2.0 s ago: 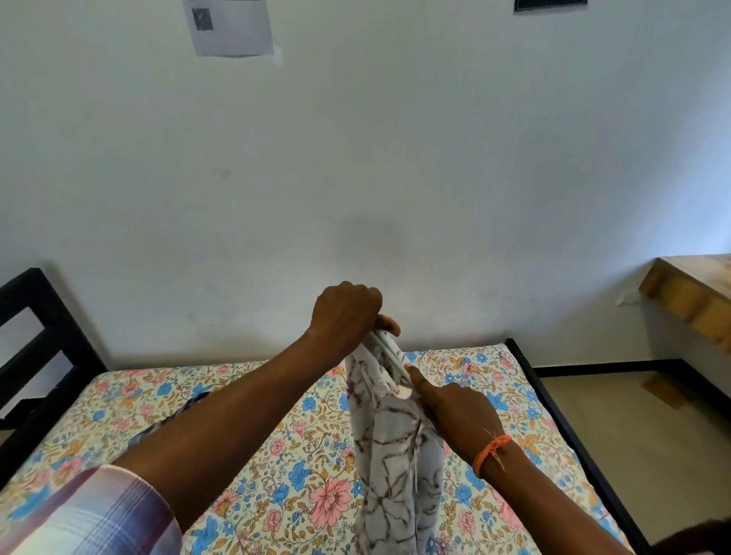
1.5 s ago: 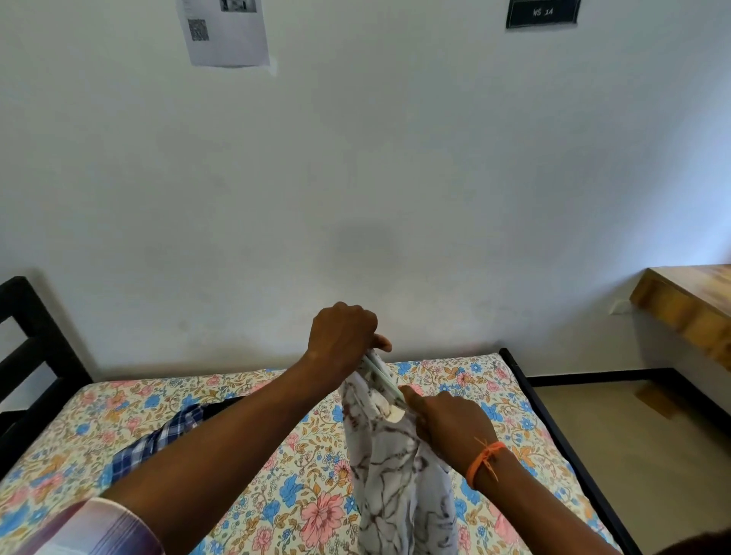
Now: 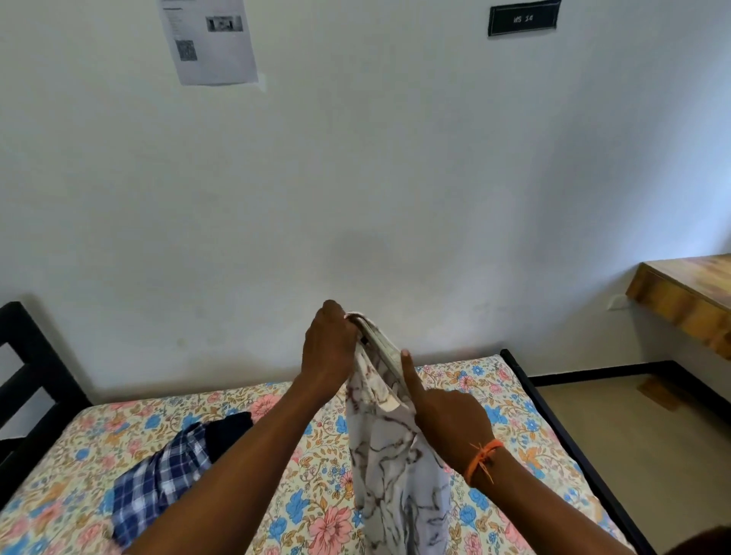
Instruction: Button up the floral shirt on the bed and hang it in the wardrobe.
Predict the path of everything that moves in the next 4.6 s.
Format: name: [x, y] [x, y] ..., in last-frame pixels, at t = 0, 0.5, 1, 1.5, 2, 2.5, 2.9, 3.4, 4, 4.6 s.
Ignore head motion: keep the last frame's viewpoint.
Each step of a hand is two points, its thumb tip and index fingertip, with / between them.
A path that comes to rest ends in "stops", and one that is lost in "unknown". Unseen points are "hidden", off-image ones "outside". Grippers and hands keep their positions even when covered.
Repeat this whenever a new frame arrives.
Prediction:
white floral shirt: [397, 463] [391, 468] [408, 491] [426, 494] [435, 482] [432, 475] [419, 453] [404, 411] [470, 470] [483, 464]
pale plastic hanger: [387, 362] [380, 364] [397, 400] [415, 367] [423, 357] [459, 370] [453, 321] [452, 282] [458, 272] [482, 284]
left hand: [345, 322]/[343, 323] [341, 320]/[343, 325] [363, 382]/[371, 369] [394, 366]/[402, 361] [419, 363]/[421, 352] [391, 350]/[397, 346] [393, 326]/[376, 292] [441, 383]/[422, 390] [408, 438]/[390, 446] [391, 319]/[390, 281]
right hand: [437, 429]/[409, 356] [434, 445]/[401, 374] [422, 415]/[393, 377] [419, 373]/[418, 363] [423, 358]/[418, 336] [441, 355]/[443, 352] [438, 300]/[428, 311] [437, 266]/[425, 268] [433, 262]/[460, 293] [451, 297]/[432, 277]

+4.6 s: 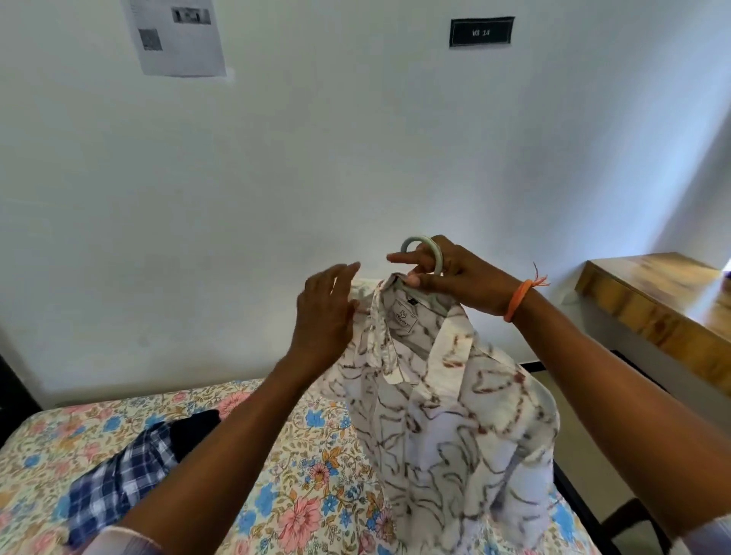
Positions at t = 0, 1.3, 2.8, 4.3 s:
white floral shirt: [434, 429] [480, 406] outside hidden
pale plastic hanger: [434, 269] [538, 271] outside hidden
left hand: [355, 304]/[354, 269] [362, 294]/[367, 303] outside unknown
right hand: [407, 280]/[390, 263] [517, 260]/[503, 257] outside unknown

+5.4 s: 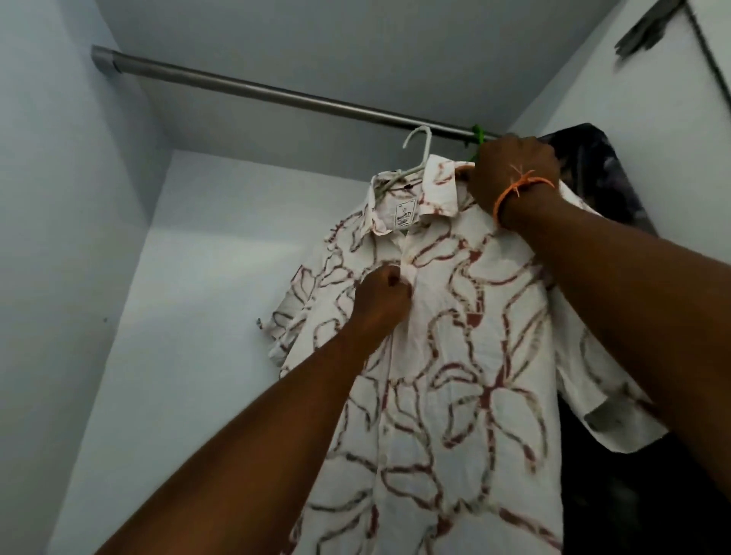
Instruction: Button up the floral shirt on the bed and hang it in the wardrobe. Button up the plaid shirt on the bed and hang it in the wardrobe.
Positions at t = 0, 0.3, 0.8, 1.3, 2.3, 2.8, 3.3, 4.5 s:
white floral shirt: [445, 378] [434, 332] [468, 342] [526, 383] hidden hidden hidden hidden
pale plastic hanger: [416, 168] [419, 136] [443, 151] [521, 130] hidden hidden hidden hidden
left hand: [405, 283]/[412, 283] [415, 260]/[406, 249] [420, 281]/[416, 274] [448, 360]/[443, 348] unknown
right hand: [477, 163]/[493, 158] [475, 136]/[489, 127] [489, 148]/[493, 144] [483, 285]/[507, 243] unknown

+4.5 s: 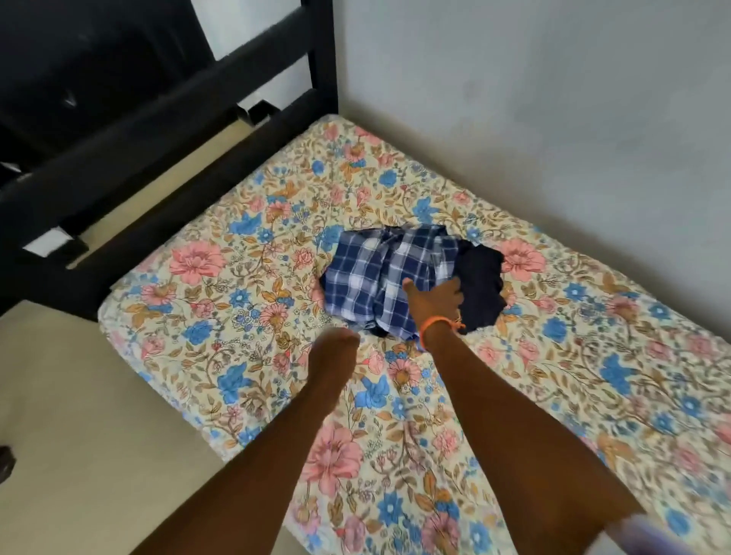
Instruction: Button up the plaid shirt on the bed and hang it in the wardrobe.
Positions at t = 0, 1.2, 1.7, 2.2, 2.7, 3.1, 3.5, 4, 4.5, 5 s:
blue plaid shirt: [386, 278] [393, 265] [411, 359] [434, 465] [434, 452] [474, 504] [470, 485] [428, 428] [453, 464] [428, 446]
left hand: [357, 340]/[362, 338] [358, 224]/[383, 214] [396, 493]/[420, 448] [383, 502]/[378, 494] [389, 489]/[389, 494] [521, 518]/[504, 499] [442, 483]/[447, 477] [408, 523]/[416, 528] [463, 519]/[452, 493] [411, 535]/outside
right hand: [406, 279]/[455, 283] [452, 211]/[424, 227] unknown

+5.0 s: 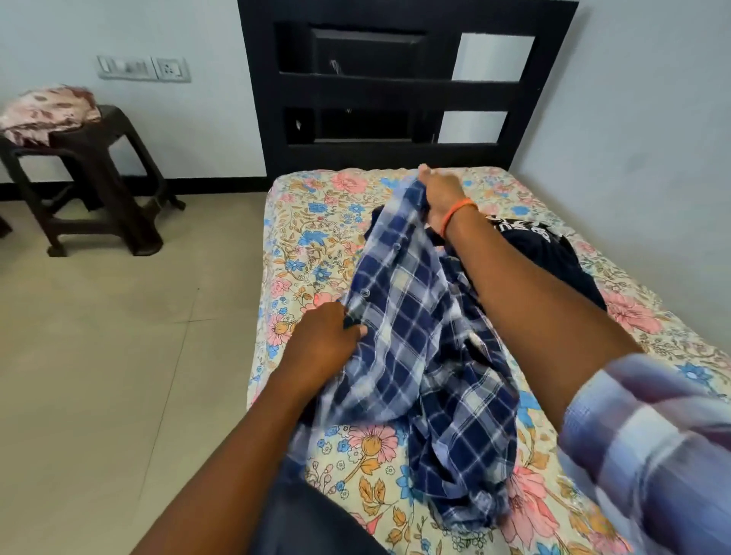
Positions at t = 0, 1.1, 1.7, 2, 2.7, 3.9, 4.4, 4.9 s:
blue plaid shirt: [420, 343] [391, 376] [399, 379] [429, 378] [435, 379] [422, 376] [440, 384] [424, 389]
left hand: [361, 323]/[345, 334] [447, 432]/[426, 405] [367, 430]/[371, 437] [401, 433]/[385, 403] [439, 415]/[441, 434] [418, 388]/[436, 396] [385, 435]/[391, 444] [338, 424]/[327, 415]
right hand: [413, 174]/[414, 189] [413, 372]/[407, 372] [470, 402]/[473, 410] [575, 381]/[574, 375] [530, 336]/[521, 339] [483, 398]/[482, 386] [457, 490]/[456, 471] [415, 463]/[401, 453]

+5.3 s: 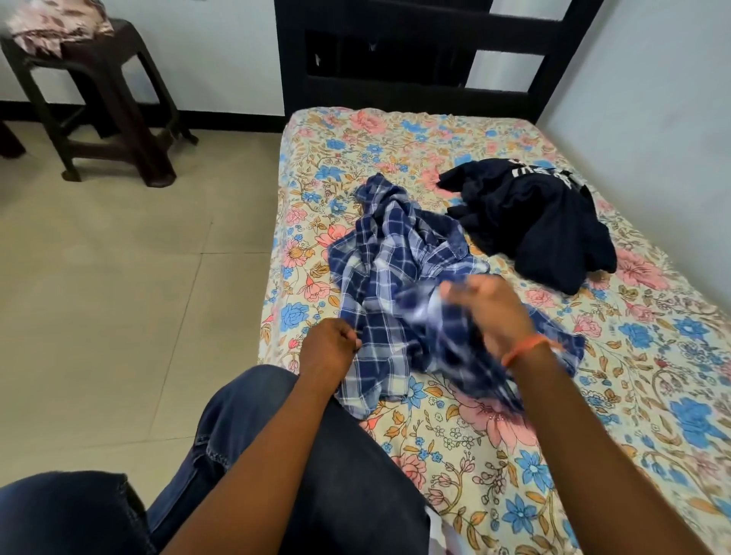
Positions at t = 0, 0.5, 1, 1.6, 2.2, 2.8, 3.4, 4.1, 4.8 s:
left hand: [353, 340]/[355, 345] [368, 345]/[367, 347] [371, 343]/[372, 344] [387, 345]/[388, 341] [389, 345]/[390, 340] [388, 341]/[393, 335] [389, 344]/[392, 340] [386, 341]/[387, 335] [385, 341]/[388, 348]
right hand: [445, 290]/[449, 301] [407, 341]/[431, 344] [427, 317]/[427, 328] [403, 345]/[403, 334] [399, 353]/[404, 336] [399, 345]/[412, 323] [399, 345]/[405, 332] [399, 351]/[402, 342] [389, 352]/[402, 345]

